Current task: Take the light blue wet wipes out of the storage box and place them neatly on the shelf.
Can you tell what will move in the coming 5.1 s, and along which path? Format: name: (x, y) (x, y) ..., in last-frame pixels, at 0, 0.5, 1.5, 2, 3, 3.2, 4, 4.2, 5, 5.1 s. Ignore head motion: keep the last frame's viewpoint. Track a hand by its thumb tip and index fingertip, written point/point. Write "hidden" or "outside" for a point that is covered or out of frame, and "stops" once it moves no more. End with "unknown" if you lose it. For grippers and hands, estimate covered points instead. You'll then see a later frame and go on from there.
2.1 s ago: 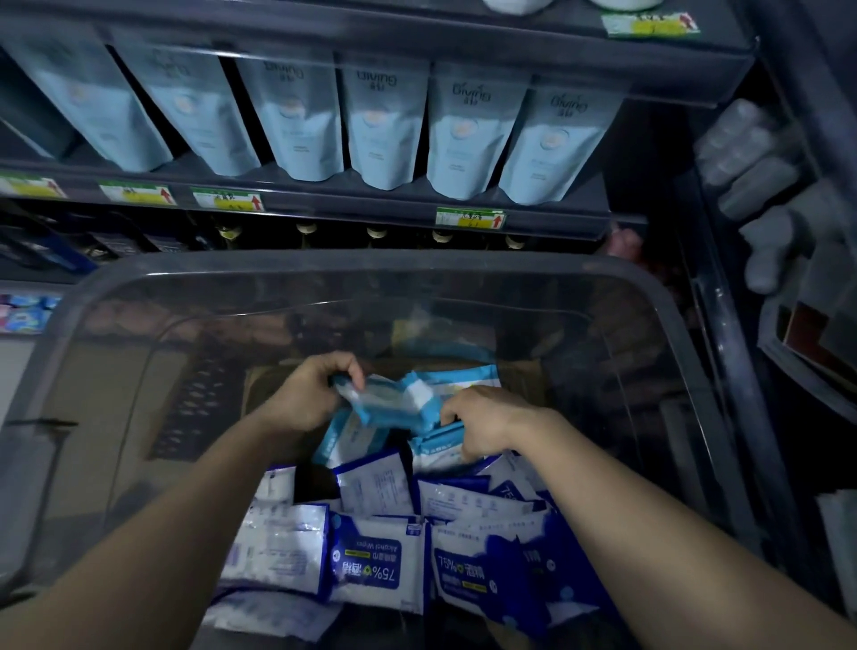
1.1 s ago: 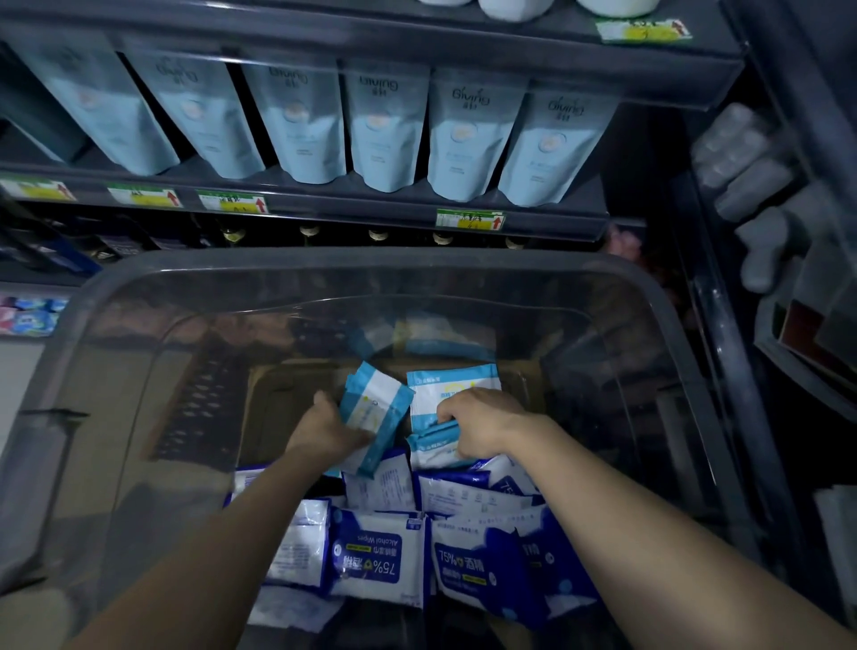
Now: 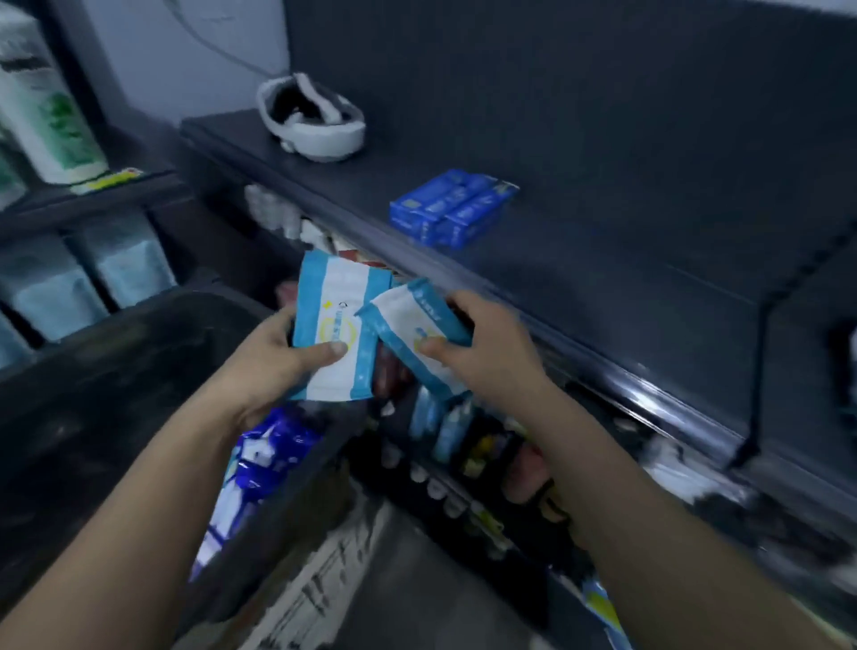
light blue wet wipes pack: (337, 326) (763, 421) outside outside outside stops
light blue wet wipes pack: (418, 335) outside outside outside outside stops
light blue wet wipes pack: (211, 458) (211, 458) (211, 458) (211, 458) (211, 458) (211, 458) (211, 458) (211, 458) (194, 466) (201, 463)
left hand: (350, 355)/(343, 323) (804, 465)/(771, 432) outside outside (759, 510)/(744, 442) (591, 524)/(572, 477) (29, 536)/(52, 506) (29, 512)/(51, 485) (216, 479)/(206, 481) (209, 476)/(205, 484)
right hand: (418, 342)/(430, 319) outside outside outside outside (739, 537)/(724, 473) (213, 470)/(209, 435) (193, 452)/(188, 426) (203, 456)/(188, 433) (206, 459)/(200, 435)

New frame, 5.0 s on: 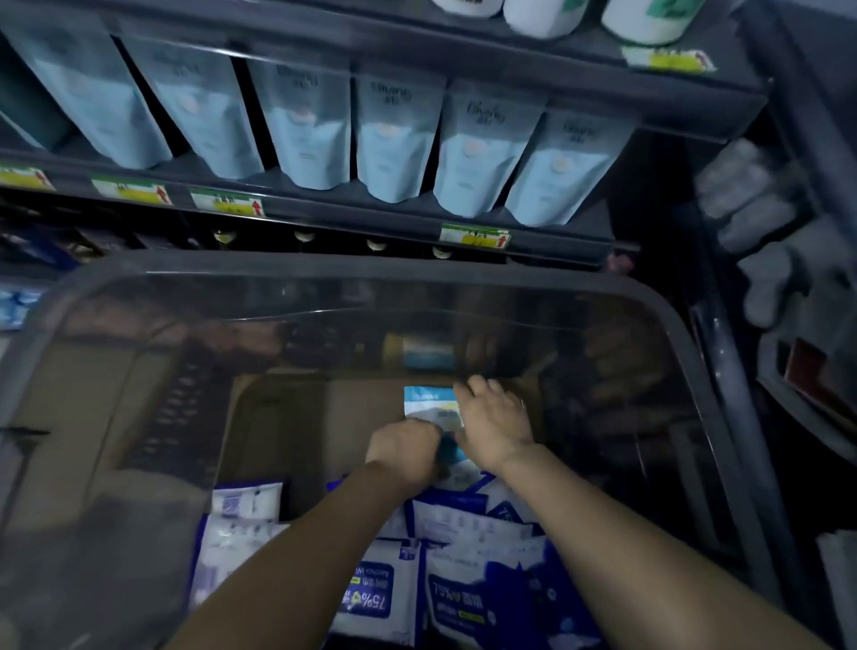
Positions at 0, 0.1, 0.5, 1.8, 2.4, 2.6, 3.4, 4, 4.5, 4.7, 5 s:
light blue wet wipes pack: (453, 464) (451, 460) (364, 441) outside hidden hidden hidden hidden hidden hidden hidden
light blue wet wipes pack: (434, 409) (439, 410) (430, 424) outside hidden hidden hidden hidden hidden hidden hidden
left hand: (445, 460)/(434, 442) (442, 450)/(431, 444) (335, 423)/(345, 388) outside unknown
right hand: (453, 425)/(456, 383) (451, 429)/(462, 393) (438, 418)/(442, 393) unknown

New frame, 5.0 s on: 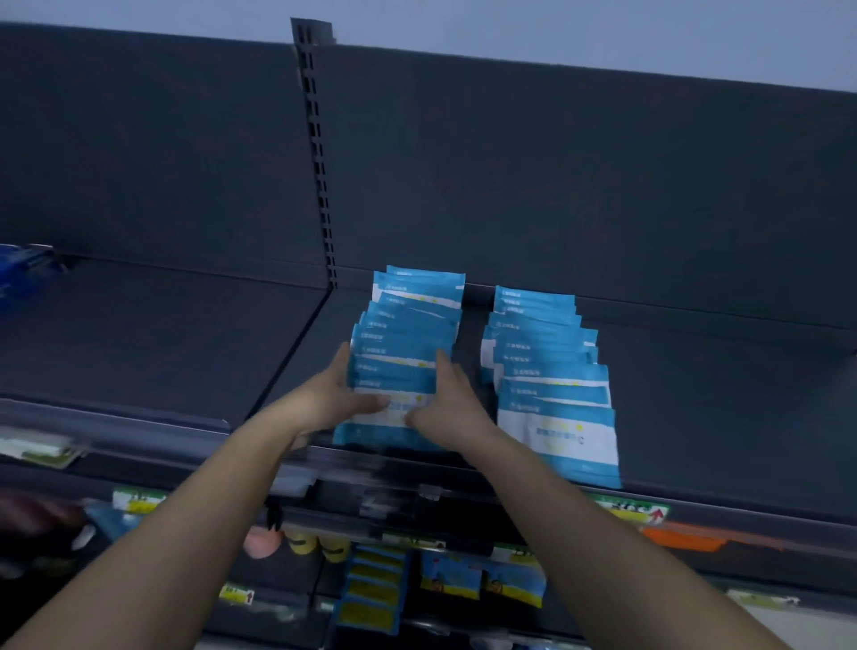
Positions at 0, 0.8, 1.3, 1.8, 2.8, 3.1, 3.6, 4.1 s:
left hand: (385, 401)/(365, 345) (381, 293)/(362, 284) (393, 290)/(405, 280) (381, 284)/(384, 275) (357, 325)/(352, 324) (350, 360)/(347, 357) (375, 381)/(354, 377) (369, 363)/(336, 329)
right hand: (403, 405)/(425, 348) (421, 318)/(444, 290) (422, 289)/(448, 287) (421, 294)/(440, 284) (433, 348)/(444, 341) (429, 356)/(429, 359) (413, 357)/(446, 351) (390, 381)/(427, 342)

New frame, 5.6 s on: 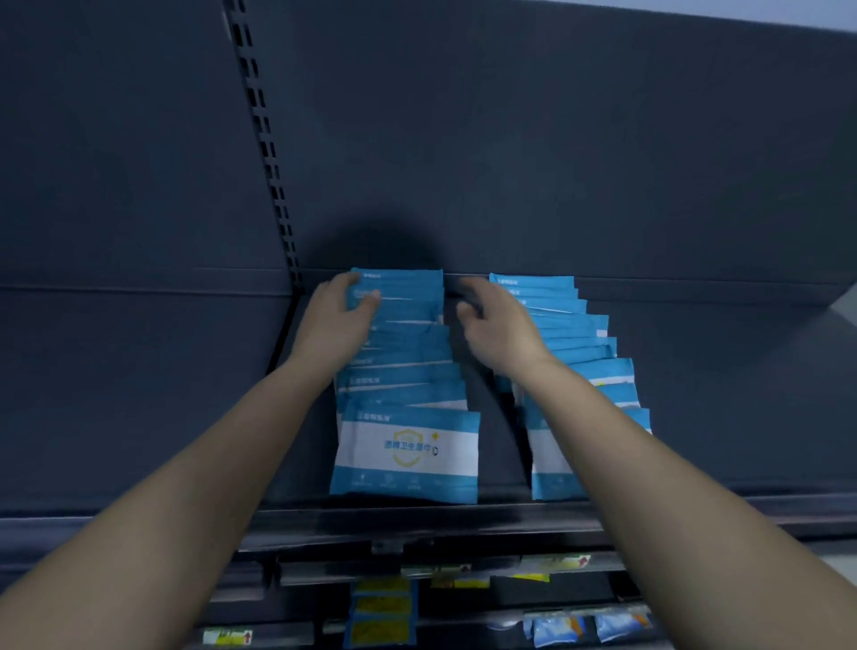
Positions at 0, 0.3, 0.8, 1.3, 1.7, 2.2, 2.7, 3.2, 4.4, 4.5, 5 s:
light blue wet wipes pack: (407, 453) (400, 453) (395, 443) (388, 449) stops
light blue wet wipes pack: (569, 453) (569, 453) (569, 453) (569, 453) (569, 453) (569, 453) (569, 453) (569, 453) (569, 453) (569, 453) (590, 452)
left hand: (380, 288)/(364, 275) (442, 431)/(420, 393) (410, 417)/(397, 400) (497, 327)/(483, 300) (531, 312)/(524, 310) (521, 319)/(484, 297) (520, 341)/(515, 338) (519, 316)/(524, 306) (506, 317)/(478, 307) (523, 321)/(478, 307) (566, 367)/(538, 362)
right hand: (465, 304)/(457, 284) (525, 316)/(519, 300) (548, 355)/(539, 335) (573, 320)/(562, 306) (573, 301)/(579, 280) (600, 311)/(597, 300) (601, 342)/(597, 341) (608, 325)/(595, 318) (605, 317)/(603, 337) (617, 320)/(602, 340) (607, 386)/(606, 354)

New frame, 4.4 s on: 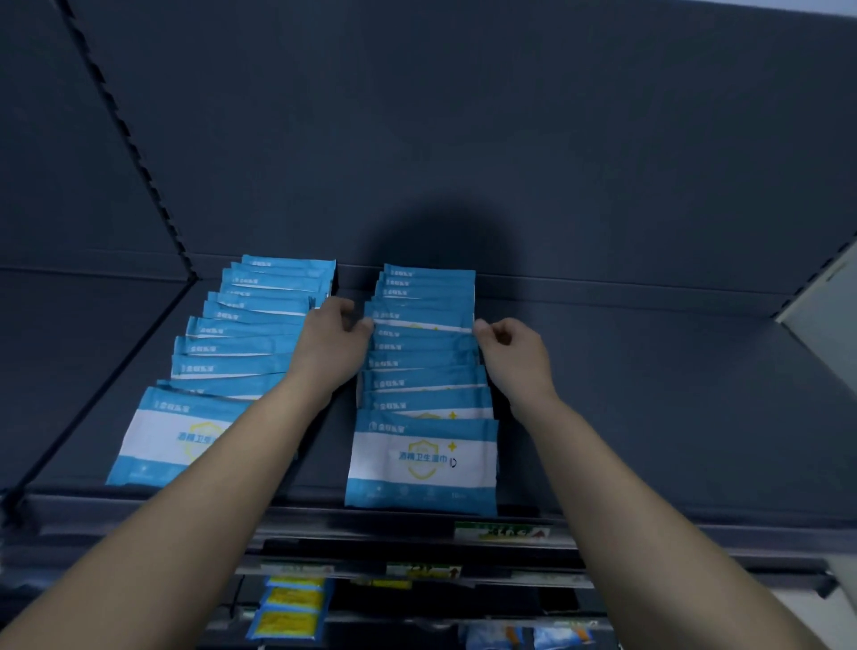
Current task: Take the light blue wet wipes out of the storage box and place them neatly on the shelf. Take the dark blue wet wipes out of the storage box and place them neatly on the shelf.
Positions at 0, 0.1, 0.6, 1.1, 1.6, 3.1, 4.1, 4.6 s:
left hand: (368, 312)/(352, 301) (374, 317)/(345, 301) (391, 367)/(381, 361) (408, 432)/(382, 351) (416, 391)/(396, 343) unknown
right hand: (479, 317)/(478, 338) (481, 321)/(472, 342) (436, 390)/(454, 356) (412, 451)/(442, 343) (422, 361)/(434, 330) outside outside outside

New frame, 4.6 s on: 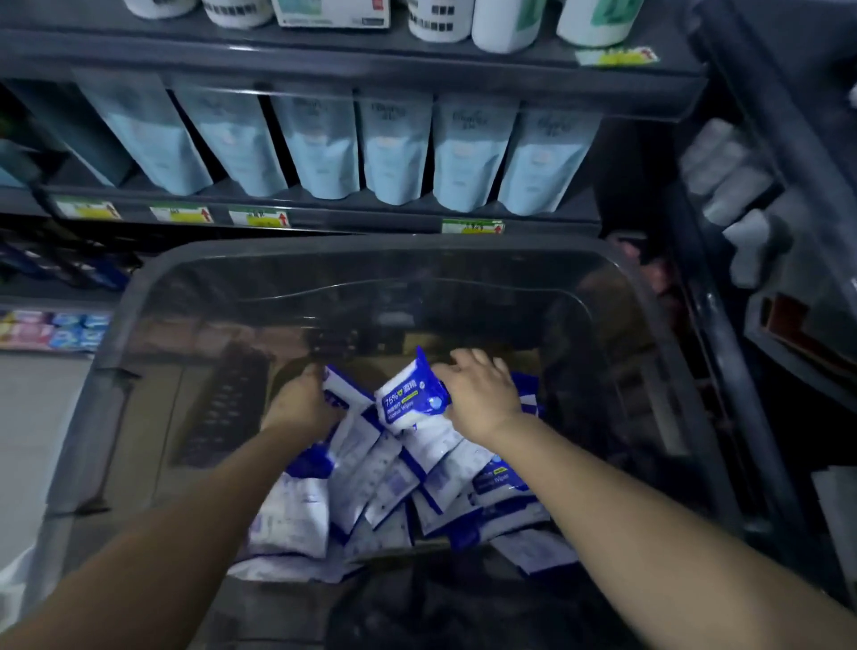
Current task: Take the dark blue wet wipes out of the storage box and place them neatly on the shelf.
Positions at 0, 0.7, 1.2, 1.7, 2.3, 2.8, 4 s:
dark blue wet wipes pack: (343, 399) (336, 417) (374, 407) (349, 382) (461, 385) (478, 353) (481, 372)
dark blue wet wipes pack: (412, 394) (395, 396) (417, 388) (395, 384) (482, 353) (490, 336) (495, 355)
dark blue wet wipes pack: hidden hidden hidden hidden (419, 417) (407, 391) (402, 413)
left hand: (345, 412)/(324, 379) (339, 422)/(335, 407) (362, 406)/(353, 384) (355, 379)/(365, 363) (454, 444)/(438, 382) (396, 400)/(387, 389) (411, 394)/(434, 385)
right hand: (453, 399)/(438, 366) (420, 389)/(415, 378) (424, 397)/(416, 394) (363, 380)/(390, 370) (496, 373)/(502, 356) (494, 362)/(508, 348) (498, 385)/(513, 366)

